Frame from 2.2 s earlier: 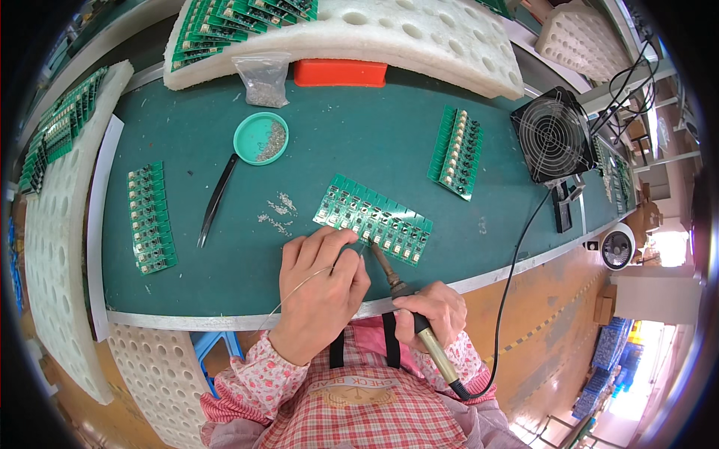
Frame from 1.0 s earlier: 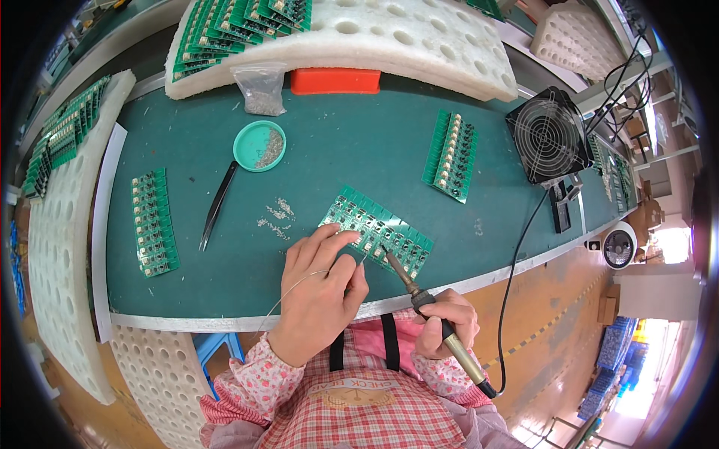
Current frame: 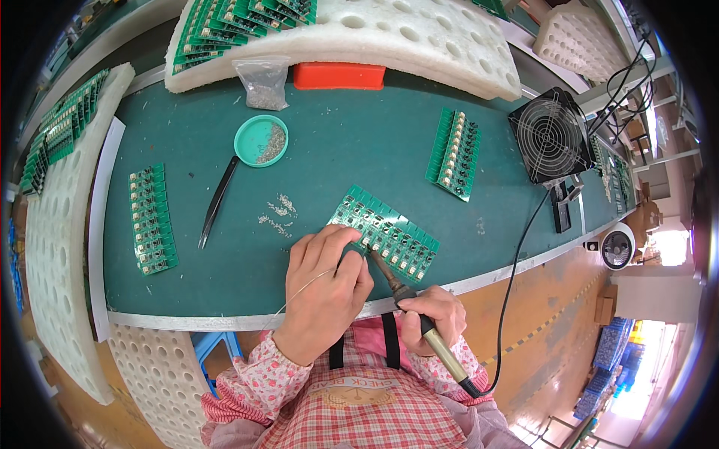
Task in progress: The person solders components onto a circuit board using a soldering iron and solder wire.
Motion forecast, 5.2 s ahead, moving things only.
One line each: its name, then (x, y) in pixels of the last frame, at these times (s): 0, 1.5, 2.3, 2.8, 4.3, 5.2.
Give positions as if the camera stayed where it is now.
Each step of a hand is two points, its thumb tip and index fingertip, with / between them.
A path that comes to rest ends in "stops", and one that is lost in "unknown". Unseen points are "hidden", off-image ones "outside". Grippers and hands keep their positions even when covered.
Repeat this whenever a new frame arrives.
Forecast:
soldering iron: (420, 318) (422, 315) (404, 316) (403, 317) (403, 316) (422, 308)
solder wire: (324, 273) (312, 263) (317, 264) (314, 265) (301, 261) (297, 258)
left hand: (355, 266)/(354, 261) (347, 260)/(342, 261) (350, 259)/(346, 254) (347, 260)/(343, 255) (337, 257)/(332, 257) (339, 252)/(332, 250)
right hand: (399, 306)/(408, 297) (400, 304)/(410, 297) (386, 303)/(389, 299) (386, 306)/(390, 301) (386, 303)/(392, 299) (402, 297)/(407, 291)

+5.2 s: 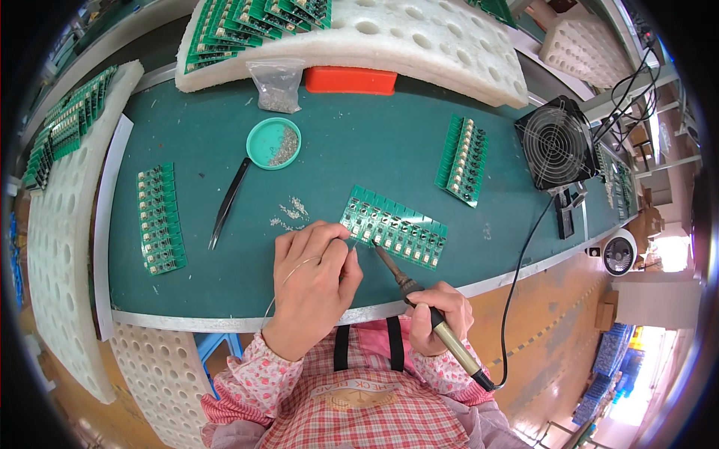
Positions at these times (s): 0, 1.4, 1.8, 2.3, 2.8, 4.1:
green circuit board panel: (393, 228) (392, 220) (392, 220) (392, 220) (388, 218) (387, 244)
soldering iron: (429, 311) (406, 306) (425, 307) (443, 295) (434, 222) (437, 261)
left hand: (348, 256)/(342, 253) (345, 254)/(345, 248) (346, 255)/(344, 251) (348, 252)/(343, 254) (343, 251)/(335, 257) (364, 247)/(367, 245)
right hand: (409, 300)/(415, 295) (389, 297)/(391, 292) (404, 300)/(409, 294) (418, 286)/(427, 275) (409, 248)/(421, 202) (390, 278)/(438, 231)

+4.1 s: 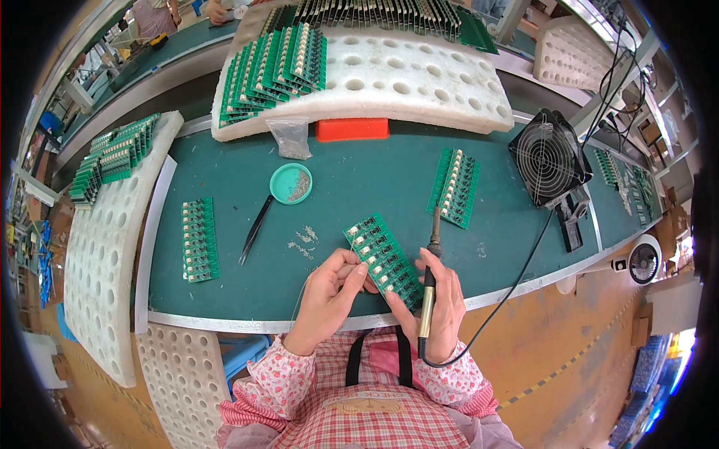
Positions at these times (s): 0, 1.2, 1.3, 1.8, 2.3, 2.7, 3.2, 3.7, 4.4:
green circuit board panel: (384, 263) (394, 278) stops
soldering iron: (430, 277) (421, 302) (426, 306) (455, 336) (421, 344) (416, 342) (409, 345) (448, 323) (425, 342)
solder wire: (310, 277) (381, 325) (387, 328) (327, 318) (330, 314) (331, 315) (331, 315) (327, 315) (326, 309)
left hand: (364, 266)/(369, 265) (389, 328)/(378, 330) (390, 329)/(377, 327) (368, 317)/(354, 318) (364, 304)/(355, 310) stops
right hand: (391, 294)/(427, 250) (404, 324)/(402, 307) (406, 328)/(404, 315) (432, 331)/(438, 321) (404, 332)/(408, 329) (400, 331)/(403, 327) (397, 336)/(394, 331) (426, 323)/(432, 308) (407, 334)/(411, 329)

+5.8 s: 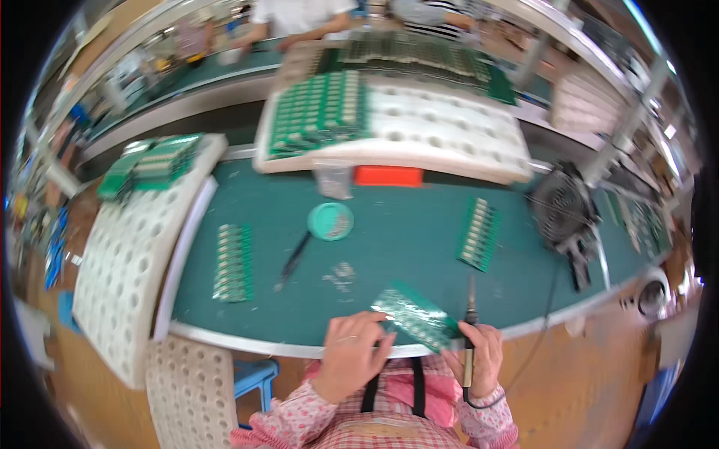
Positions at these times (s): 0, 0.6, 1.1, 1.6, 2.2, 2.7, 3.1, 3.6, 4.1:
green circuit board panel: (418, 317) (418, 317) (405, 314) (404, 320) (407, 309) (387, 276) stops
soldering iron: (470, 336) (587, 275) (459, 327) (452, 337) (461, 332) (435, 310) (442, 303) (437, 305) (434, 305)
solder wire: (351, 338) (335, 334) (332, 338) (333, 338) (325, 329) hidden hidden hidden hidden
left hand: (385, 337)/(376, 339) (369, 331)/(362, 334) (369, 329)/(360, 335) (369, 333)/(361, 339) (368, 325)/(361, 331) (361, 281)/(371, 278) stops
right hand: (441, 352)/(464, 324) (584, 264)/(585, 257) (424, 354)/(451, 317) (412, 363)/(445, 323) (415, 353)/(454, 315) (378, 333)/(428, 293) (395, 328)/(437, 289) (403, 324)/(432, 291) (401, 324)/(430, 290)

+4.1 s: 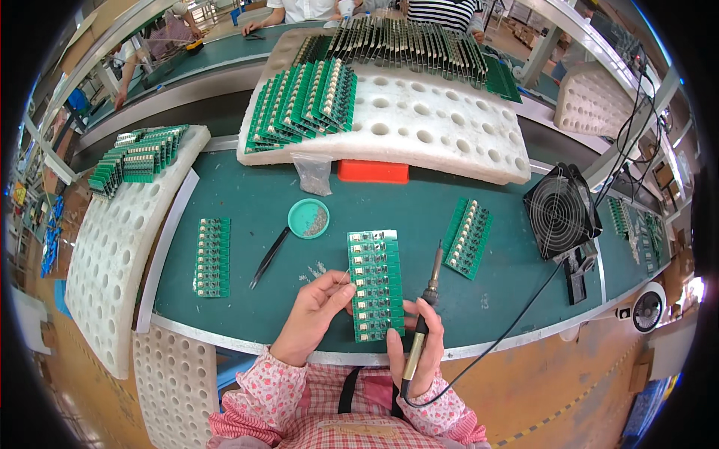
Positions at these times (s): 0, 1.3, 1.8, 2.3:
green circuit board panel: (376, 285) (387, 315) (379, 313) (379, 313)
soldering iron: (424, 317) (442, 317) (415, 345) (391, 344)
solder wire: hidden (295, 327) (313, 339) (315, 354)
left hand: (350, 287)/(359, 285) (337, 326)/(332, 332) (351, 342)/(344, 342) (356, 367)/(340, 363)
right hand: (388, 331)/(420, 300) (432, 331)/(426, 310) (397, 342)/(396, 330) (385, 364)/(365, 349)

